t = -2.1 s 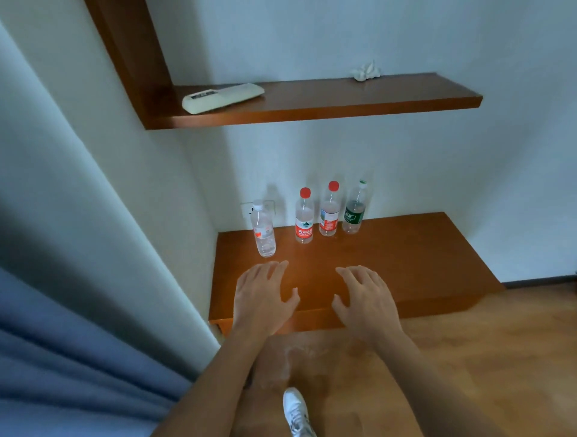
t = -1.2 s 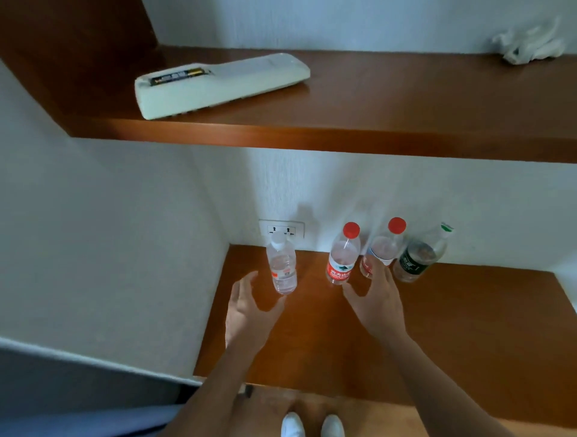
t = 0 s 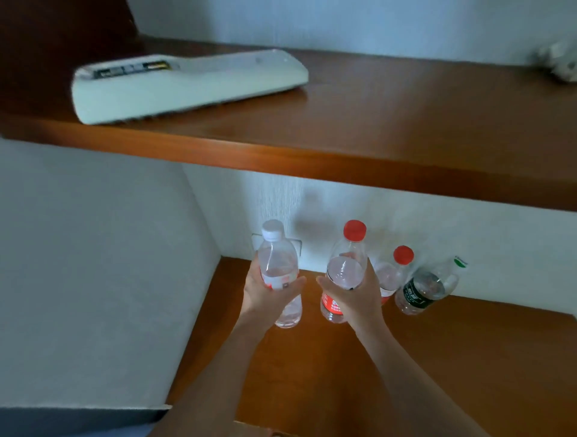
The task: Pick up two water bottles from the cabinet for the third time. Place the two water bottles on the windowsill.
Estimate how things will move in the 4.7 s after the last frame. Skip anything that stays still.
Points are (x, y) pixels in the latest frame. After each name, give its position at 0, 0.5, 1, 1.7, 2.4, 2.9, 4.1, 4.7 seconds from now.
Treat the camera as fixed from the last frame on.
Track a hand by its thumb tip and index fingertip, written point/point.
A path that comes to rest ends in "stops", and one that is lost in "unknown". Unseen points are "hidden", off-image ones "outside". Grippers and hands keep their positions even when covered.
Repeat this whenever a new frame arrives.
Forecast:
white-capped water bottle with red and white label: (279, 272) (252, 274) (178, 335) hidden hidden hidden hidden hidden
red-capped water bottle with red label: (344, 271) (353, 280) (278, 297) outside hidden hidden hidden hidden
left hand: (303, 279)/(273, 250) (292, 284)/(250, 245) (219, 335)/(175, 305) unknown
right hand: (317, 276)/(345, 256) (319, 292)/(351, 261) (240, 329)/(265, 273) unknown

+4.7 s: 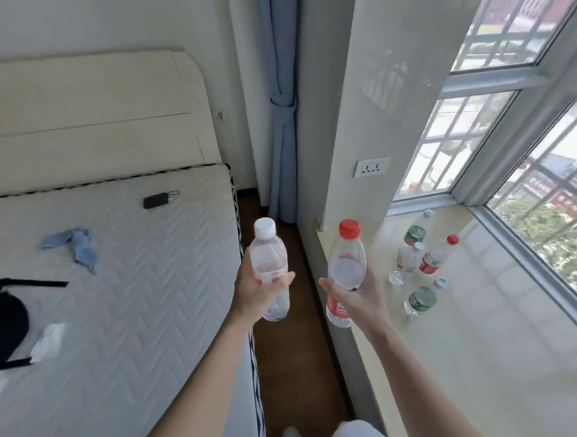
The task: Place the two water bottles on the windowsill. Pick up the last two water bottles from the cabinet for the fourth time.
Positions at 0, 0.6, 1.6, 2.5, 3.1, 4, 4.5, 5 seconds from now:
white-capped water bottle with red and white label: (270, 268) (303, 170) (393, 169) (382, 207) (379, 211) (372, 204) (372, 204) hidden
red-capped water bottle with red label: (345, 273) (349, 180) (414, 189) (391, 224) (384, 233) (381, 229) stops
left hand: (294, 274)/(271, 248) (317, 191)/(308, 171) (387, 199)/(394, 187) (378, 228)/(383, 221) (372, 237)/(382, 222) (346, 229)/(358, 223) (404, 174)/(421, 168) (490, 171)/(517, 161)
right hand: (322, 281)/(339, 259) (332, 187)/(347, 180) (391, 210)/(411, 211) (375, 234)/(391, 239) (368, 243)/(382, 248) (358, 263)/(378, 263) (423, 205)/(446, 198) (502, 193)/(539, 191)

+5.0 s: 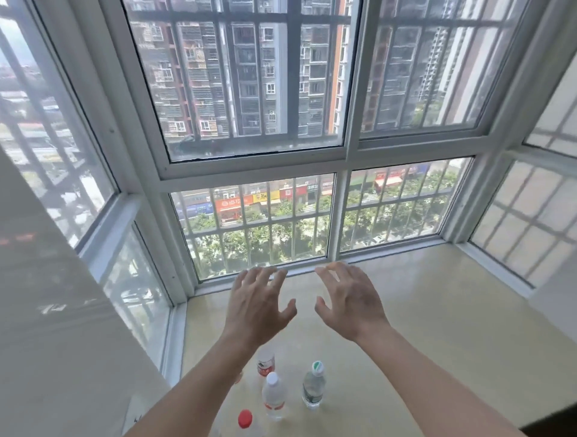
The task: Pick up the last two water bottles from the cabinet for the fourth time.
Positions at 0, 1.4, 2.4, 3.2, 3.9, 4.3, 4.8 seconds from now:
left hand: (296, 301)/(284, 273) outside outside outside outside outside outside
right hand: (320, 302)/(322, 275) outside outside outside outside outside outside

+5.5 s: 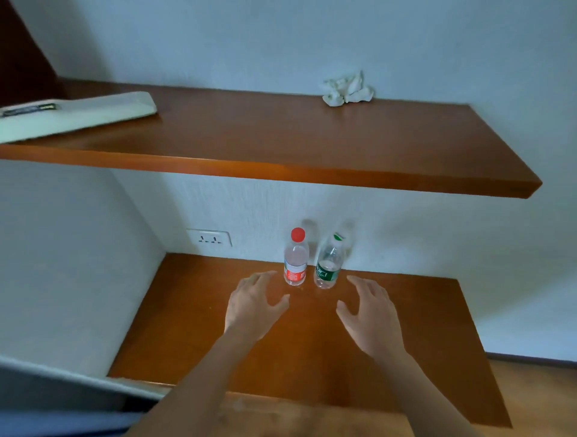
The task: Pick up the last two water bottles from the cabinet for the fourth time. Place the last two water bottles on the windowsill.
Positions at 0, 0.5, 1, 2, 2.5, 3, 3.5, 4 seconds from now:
red-capped water bottle with red label: (296, 258) (296, 258) (297, 254) (260, 289) (140, 342) outside hidden hidden
green-label water bottle with white and green cap: (330, 261) (330, 261) (330, 259) (339, 292) (229, 304) outside hidden hidden
left hand: (291, 293)/(276, 268) (306, 279)/(280, 251) (313, 267)/(299, 248) (290, 297)/(258, 266) (180, 341)/(141, 317) outside unknown
right hand: (335, 300)/(349, 276) (319, 278)/(342, 259) (315, 271)/(330, 253) (311, 297)/(338, 273) (200, 326)/(220, 286) outside unknown

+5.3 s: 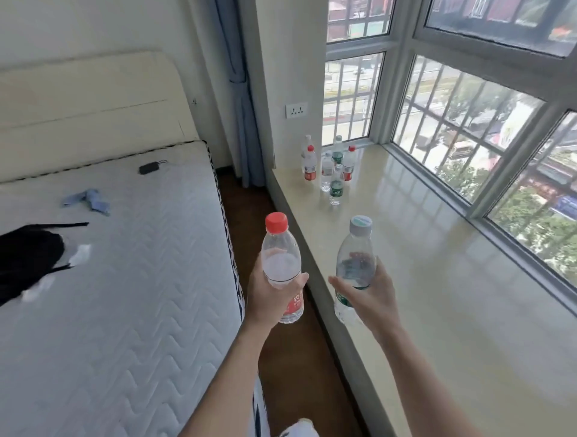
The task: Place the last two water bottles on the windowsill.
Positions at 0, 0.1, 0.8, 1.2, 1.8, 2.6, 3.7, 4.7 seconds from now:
red-capped water bottle with red label: (282, 268) (277, 255) (231, 151) (232, 128) (293, 98) (360, 134) (363, 171) (362, 174)
green-label water bottle with white and green cap: (354, 268) (343, 255) (272, 150) (271, 133) (320, 106) (377, 145) (375, 186) (371, 193)
left hand: (307, 278)/(284, 254) (301, 263)/(279, 241) (246, 156)/(233, 142) (244, 131)/(236, 123) (301, 101)/(297, 94) (361, 141)/(364, 134) (364, 177)/(367, 170) (362, 177)/(370, 164)
right hand: (329, 281)/(348, 261) (320, 266)/(336, 250) (255, 153)/(267, 145) (255, 134)/(267, 129) (306, 108)/(317, 103) (363, 144)/(377, 147) (363, 184)/(375, 186) (359, 190)/(372, 193)

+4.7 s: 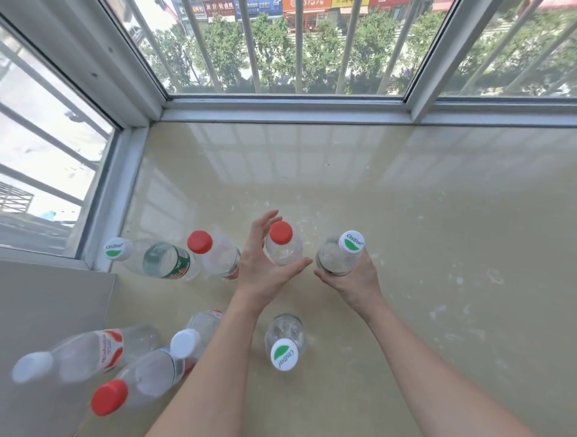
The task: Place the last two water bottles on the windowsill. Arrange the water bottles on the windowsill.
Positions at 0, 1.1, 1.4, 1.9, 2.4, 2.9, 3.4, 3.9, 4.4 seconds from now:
green-label water bottle with white and green cap: (155, 259) (155, 259) (155, 259) (155, 259) (155, 259) (149, 249) stops
red-capped water bottle with red label: (216, 254) (216, 254) (216, 254) (216, 254) (216, 254) (214, 246) (213, 249) (198, 249) (198, 249)
left hand: (311, 262)/(279, 214) (56, 388)/(30, 301) (44, 354)/(37, 293) (125, 277)/(122, 221) (151, 275)/(143, 231) (155, 267)/(146, 232) (152, 275)/(129, 226) (165, 316)/(147, 258) (278, 265)/(246, 224)
right hand: (314, 273)/(334, 246) (360, 339)/(352, 264) (243, 350)/(226, 288) (184, 274)/(181, 219) (192, 271)/(221, 228) (192, 268)/(214, 237) (194, 277)/(229, 229) (290, 330)/(315, 275) (326, 284)/(359, 242)

